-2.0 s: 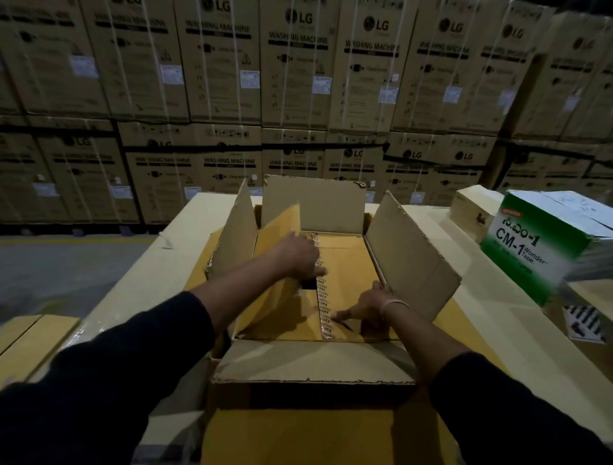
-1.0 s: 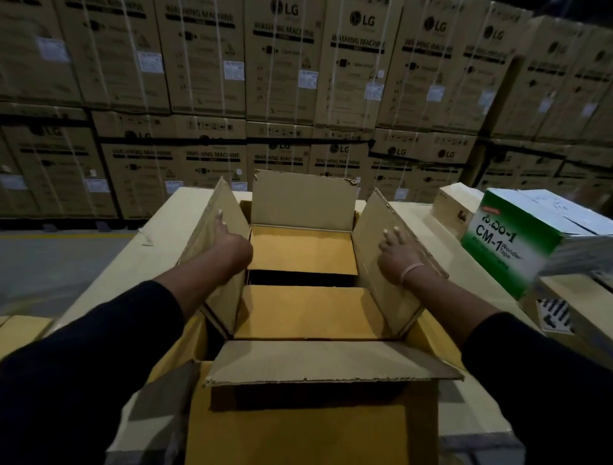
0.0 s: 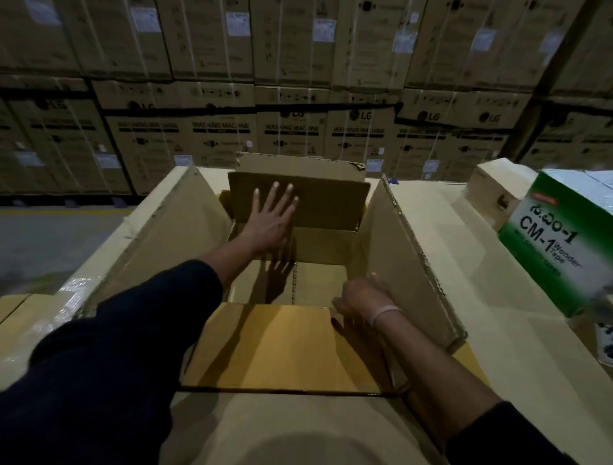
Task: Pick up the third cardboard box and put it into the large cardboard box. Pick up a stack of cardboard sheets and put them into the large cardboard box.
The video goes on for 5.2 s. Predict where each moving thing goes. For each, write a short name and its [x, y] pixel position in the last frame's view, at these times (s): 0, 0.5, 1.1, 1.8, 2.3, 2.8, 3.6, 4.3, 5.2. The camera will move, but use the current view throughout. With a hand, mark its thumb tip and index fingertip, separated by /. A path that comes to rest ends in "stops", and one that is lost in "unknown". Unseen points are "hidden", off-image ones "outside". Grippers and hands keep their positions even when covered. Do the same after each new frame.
yellow-brown cardboard box: [292, 302] [296, 302] [286, 306] [283, 307] [282, 310] [292, 314] stops
worn brown cardboard box with torn flaps: [601, 337] [601, 337] [601, 337] [601, 337] [601, 337] [601, 337] [601, 337] [607, 362] [544, 359]
left hand: [289, 238]/[296, 196] [276, 229]/[286, 198] [201, 284]/[212, 253] [182, 326]/[182, 280] [261, 310]/[258, 252] [447, 321]/[419, 256] outside outside outside
right hand: [336, 295]/[348, 303] [321, 305]/[344, 316] [358, 389]/[361, 341] [387, 347]/[400, 294] [374, 317]/[390, 263] [468, 298]/[498, 242] outside outside outside

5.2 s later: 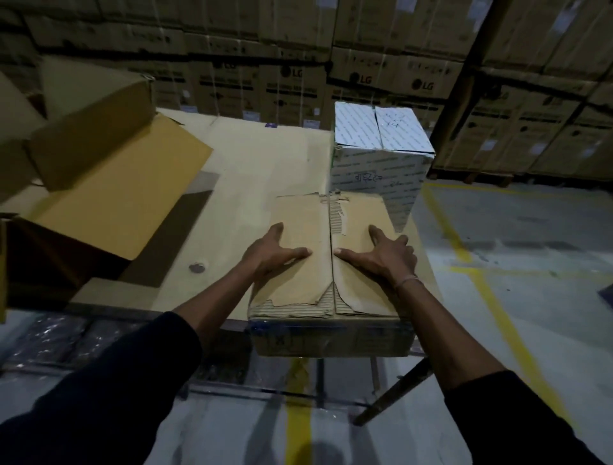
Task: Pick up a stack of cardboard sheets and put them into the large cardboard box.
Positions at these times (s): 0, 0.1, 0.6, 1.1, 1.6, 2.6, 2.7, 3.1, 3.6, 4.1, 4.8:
worn brown cardboard box with torn flaps: [330, 268] [317, 261] [258, 175] [211, 57] outside [83, 96] [95, 119] [123, 172] [125, 197] [128, 197] [122, 195]
left hand: [312, 248]/[280, 224] [294, 242]/[262, 217] [178, 147]/[144, 100] outside outside outside outside outside [18, 162]/[13, 140] [37, 168]/[61, 154] outside
right hand: [336, 247]/[372, 228] [317, 242]/[355, 222] [208, 148]/[275, 120] outside outside outside outside/[11, 42] outside/[63, 112] [19, 159]/[88, 150] [32, 125]/[53, 137] [80, 163]/[91, 145]

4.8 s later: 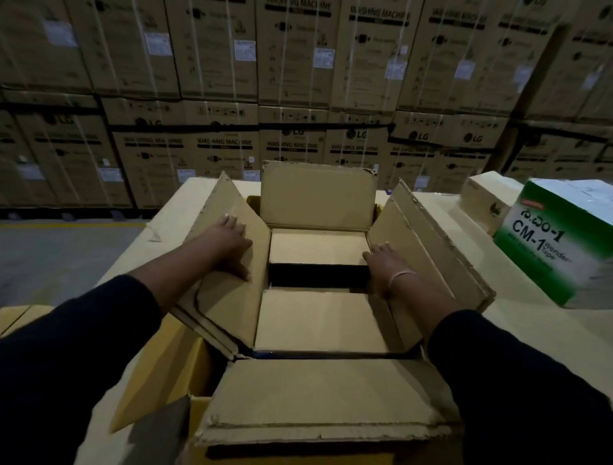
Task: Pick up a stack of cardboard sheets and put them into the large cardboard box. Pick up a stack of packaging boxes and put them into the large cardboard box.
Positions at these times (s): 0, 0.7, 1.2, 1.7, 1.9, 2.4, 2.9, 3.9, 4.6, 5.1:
worn brown cardboard box with torn flaps: [321, 292] [320, 296] [318, 295] [322, 291] [322, 290] [316, 297] [312, 294] [319, 295] [325, 304] [340, 304]
left hand: [252, 274]/[248, 238] [259, 281]/[260, 240] [261, 281]/[258, 243] [262, 264]/[264, 238] [261, 261]/[262, 239] [255, 268]/[259, 249] [262, 314]/[258, 293] [246, 313]/[247, 279] [304, 304]/[303, 259] [426, 280]/[410, 228]
right hand: [371, 280]/[368, 256] [357, 206]/[377, 183] [358, 226]/[346, 204] [336, 279]/[348, 292] [348, 256]/[362, 278] [379, 377]/[370, 328] [390, 348]/[388, 291] [413, 321]/[416, 269] [399, 306]/[407, 258] [435, 273]/[451, 223]

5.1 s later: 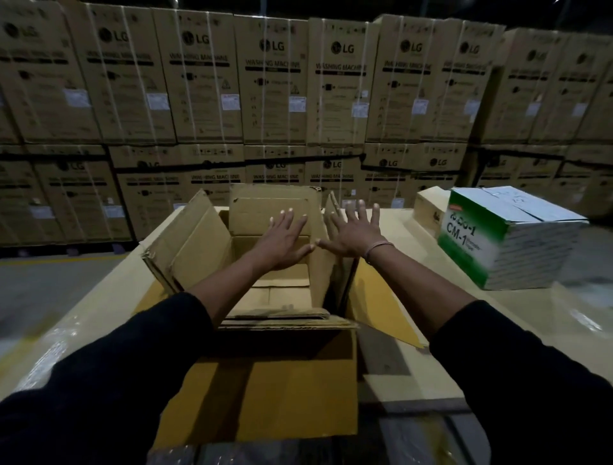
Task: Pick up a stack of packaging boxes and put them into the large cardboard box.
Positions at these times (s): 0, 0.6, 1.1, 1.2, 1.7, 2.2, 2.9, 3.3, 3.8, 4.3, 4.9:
green and white CM-1 tape box: [506, 235] [506, 235] [506, 235] [506, 235] [497, 240] [483, 242] [492, 234] [480, 225] [457, 183] [422, 121] [355, 87]
left hand: [313, 244]/[305, 213] [458, 256]/[444, 230] [497, 235]/[479, 222] [498, 230]/[480, 218] [516, 211]/[495, 204] [509, 208]/[490, 203] [517, 213]/[503, 205] [524, 216]/[503, 195] [512, 190]/[489, 153] [454, 139]/[427, 97] [343, 109]/[319, 65]
right hand: [317, 238]/[335, 209] [493, 256]/[510, 246] [544, 250]/[562, 239] [547, 242]/[565, 233] [547, 211]/[558, 203] [544, 210]/[543, 202] [565, 217]/[564, 198] [561, 216]/[562, 189] [553, 192]/[565, 155] [492, 137]/[513, 98] [389, 106]/[412, 63]

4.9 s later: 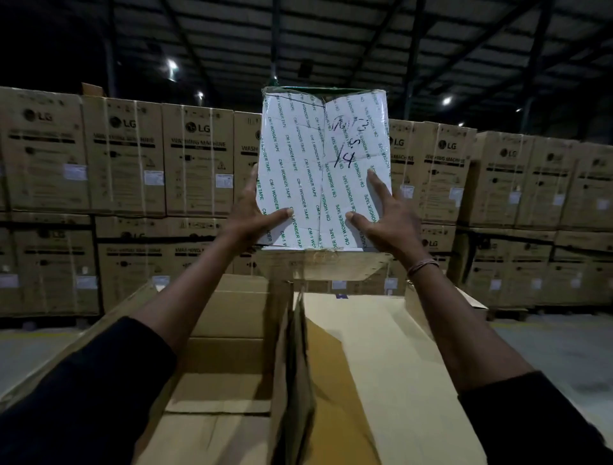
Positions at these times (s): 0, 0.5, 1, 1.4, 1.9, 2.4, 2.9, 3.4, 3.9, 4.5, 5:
green and white CM-1 tape box: [324, 182] [191, 197] [168, 309] [175, 360] [183, 371] [187, 377] [183, 384] [200, 382] [182, 387] stops
left hand: [293, 213]/[268, 167] [157, 214]/[147, 169] [133, 274]/[139, 257] [141, 329]/[149, 312] [148, 361]/[160, 329] [159, 362]/[152, 325] [169, 362]/[179, 337] [213, 369]/[215, 372] [138, 307]/[120, 302] [115, 349]/[139, 335] [114, 347]/[134, 329]
right hand: [347, 212]/[371, 168] [220, 215]/[251, 172] [199, 277]/[235, 249] [200, 318]/[234, 295] [201, 357]/[239, 324] [179, 378]/[250, 340] [221, 298]/[229, 315] [259, 361]/[271, 341] [249, 375]/[265, 351] [184, 384]/[209, 394] [204, 298]/[223, 317]

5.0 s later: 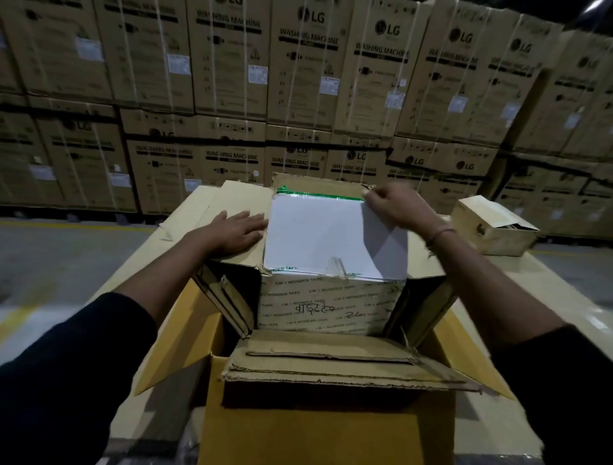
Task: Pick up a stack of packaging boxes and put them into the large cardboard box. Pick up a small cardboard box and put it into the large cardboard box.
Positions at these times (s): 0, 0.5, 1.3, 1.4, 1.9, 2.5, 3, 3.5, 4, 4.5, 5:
green and white CM-1 tape box: [330, 268] [324, 271] [317, 277] [319, 279] [321, 272] [314, 270] [324, 269] [327, 260] stops
left hand: [258, 231]/[266, 218] [269, 232]/[270, 215] [267, 227]/[264, 209] [268, 224]/[264, 207] [270, 218]/[265, 201] [271, 218]/[267, 201] [274, 226]/[272, 207] [306, 234]/[294, 217] [492, 262]/[476, 227] [572, 301]/[553, 272] [556, 275]/[537, 256]
right hand: [363, 191]/[375, 211] [338, 283]/[345, 282] [322, 281]/[325, 249] [324, 275]/[328, 240] [328, 202]/[337, 171] [341, 232]/[350, 195] [364, 256]/[381, 221] [392, 249]/[405, 235] [524, 275]/[525, 259] outside outside

